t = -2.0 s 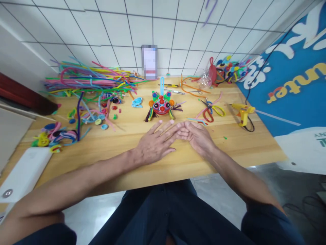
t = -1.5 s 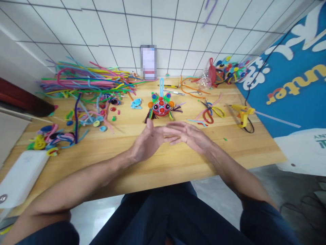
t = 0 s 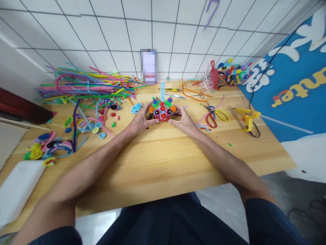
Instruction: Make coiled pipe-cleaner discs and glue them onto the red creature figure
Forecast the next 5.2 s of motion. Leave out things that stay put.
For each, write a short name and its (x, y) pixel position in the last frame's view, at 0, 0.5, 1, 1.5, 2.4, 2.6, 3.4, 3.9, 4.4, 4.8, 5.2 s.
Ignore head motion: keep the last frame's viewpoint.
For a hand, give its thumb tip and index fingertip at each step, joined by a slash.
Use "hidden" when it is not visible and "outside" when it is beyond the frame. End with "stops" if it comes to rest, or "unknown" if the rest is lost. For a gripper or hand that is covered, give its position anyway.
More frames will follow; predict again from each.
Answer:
left hand: (160, 121)/(155, 104) (160, 119)/(155, 108) (160, 100)/(155, 101) (156, 102)/(155, 95) (115, 67)/(109, 70) (133, 88)/(126, 84) (161, 121)/(155, 107) (160, 121)/(159, 109) (159, 121)/(160, 109) (159, 123)/(160, 112) (160, 119)/(158, 103)
right hand: (168, 121)/(172, 108) (167, 119)/(169, 111) (165, 120)/(168, 112) (166, 120)/(169, 112) (166, 120)/(169, 112) (166, 120)/(169, 112) (167, 118)/(169, 113) (173, 121)/(175, 108) (174, 120)/(174, 108) (173, 123)/(175, 110) (177, 127)/(179, 108)

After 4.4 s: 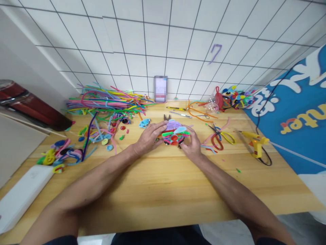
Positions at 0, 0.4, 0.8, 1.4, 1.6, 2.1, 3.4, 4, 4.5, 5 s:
red pipe-cleaner creature figure: (174, 133) (173, 134) (167, 126) (165, 124) (164, 120) (162, 114) (167, 117) (168, 127) (167, 122) (169, 128)
left hand: (165, 139)/(168, 128) (165, 140)/(167, 130) (166, 137)/(165, 122) (159, 134)/(164, 125) (160, 128)/(161, 121) (163, 121)/(157, 118) (164, 128)/(160, 117) (163, 134)/(164, 124) (166, 133)/(166, 123) (166, 138)/(164, 123)
right hand: (179, 139)/(181, 128) (178, 141)/(182, 130) (183, 147)/(186, 128) (182, 135)/(175, 133) (182, 133)/(176, 133) (184, 129)/(184, 124) (172, 119)/(175, 116) (172, 130)/(174, 125) (173, 122)/(173, 121) (176, 130)/(175, 128)

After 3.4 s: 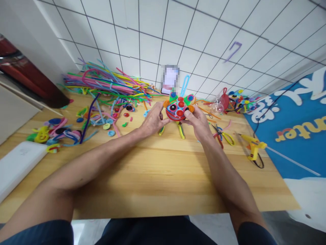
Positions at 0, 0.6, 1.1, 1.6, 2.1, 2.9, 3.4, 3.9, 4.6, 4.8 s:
red pipe-cleaner creature figure: (178, 109) (175, 120) (176, 114) (175, 121) stops
left hand: (172, 120)/(169, 108) (168, 127)/(170, 117) (174, 126)/(174, 115) (171, 131)/(171, 116) (173, 131)/(172, 113) (144, 76)/(136, 96) (194, 186)/(188, 185) (191, 182)/(186, 184) stops
right hand: (185, 111)/(185, 110) (180, 123)/(181, 119) (184, 114)/(182, 115) (183, 124)/(181, 122) (182, 124)/(180, 119) (230, 120)/(230, 117) (227, 135)/(225, 132) (216, 137)/(211, 135) (212, 131)/(209, 131) (206, 134)/(204, 133)

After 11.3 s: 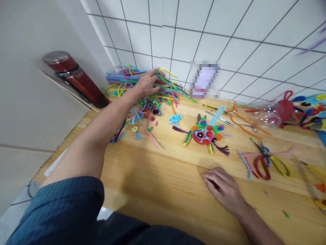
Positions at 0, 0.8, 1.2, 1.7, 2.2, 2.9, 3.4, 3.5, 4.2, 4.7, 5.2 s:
long lilac pipe cleaner: hidden hidden hidden hidden hidden (153, 91) (159, 95) (161, 98) (173, 131) (194, 150) (220, 215)
bundle of multicolored pipe cleaners: (141, 81) (141, 82) (140, 83) (142, 85) (144, 88) (142, 87) (143, 87) (143, 87) (140, 85) stops
left hand: (158, 87)/(160, 82) (156, 89)/(162, 85) (159, 91)/(162, 92) (162, 91)/(166, 85) (146, 90)/(149, 82) (142, 89)/(145, 85) (144, 90)/(146, 85) (144, 90)/(146, 85) (146, 90)/(144, 84) (176, 97)/(177, 89) (186, 196)/(189, 195)
right hand: (206, 177)/(203, 179) (206, 176)/(202, 178) (206, 176)/(201, 178) (205, 176)/(201, 178) (180, 158)/(176, 158) (161, 96)/(164, 95) (174, 97)/(175, 98) (179, 100)/(181, 103) (217, 159)/(216, 167) (252, 212)/(249, 220) outside

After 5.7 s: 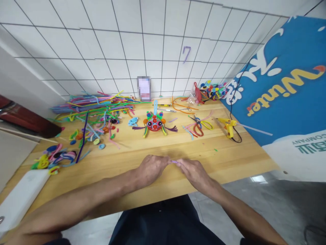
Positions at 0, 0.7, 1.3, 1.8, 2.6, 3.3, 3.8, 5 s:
long lilac pipe cleaner: (173, 162) (178, 154) (175, 142) (179, 150) (173, 139) (168, 141) (168, 143) (166, 147)
left hand: (166, 163)/(167, 165) (159, 159)/(160, 161) (158, 158)/(162, 159) (158, 158)/(162, 159) (165, 157)/(165, 161) (168, 157)/(165, 161) (168, 157)/(167, 161) (170, 164)/(172, 166)
right hand: (177, 163)/(176, 168) (197, 151)/(193, 155) (192, 148)/(189, 145) (195, 142)/(191, 141) (176, 142)/(180, 146) (169, 135)/(171, 137) (170, 134)/(172, 137) (166, 135)/(169, 138)

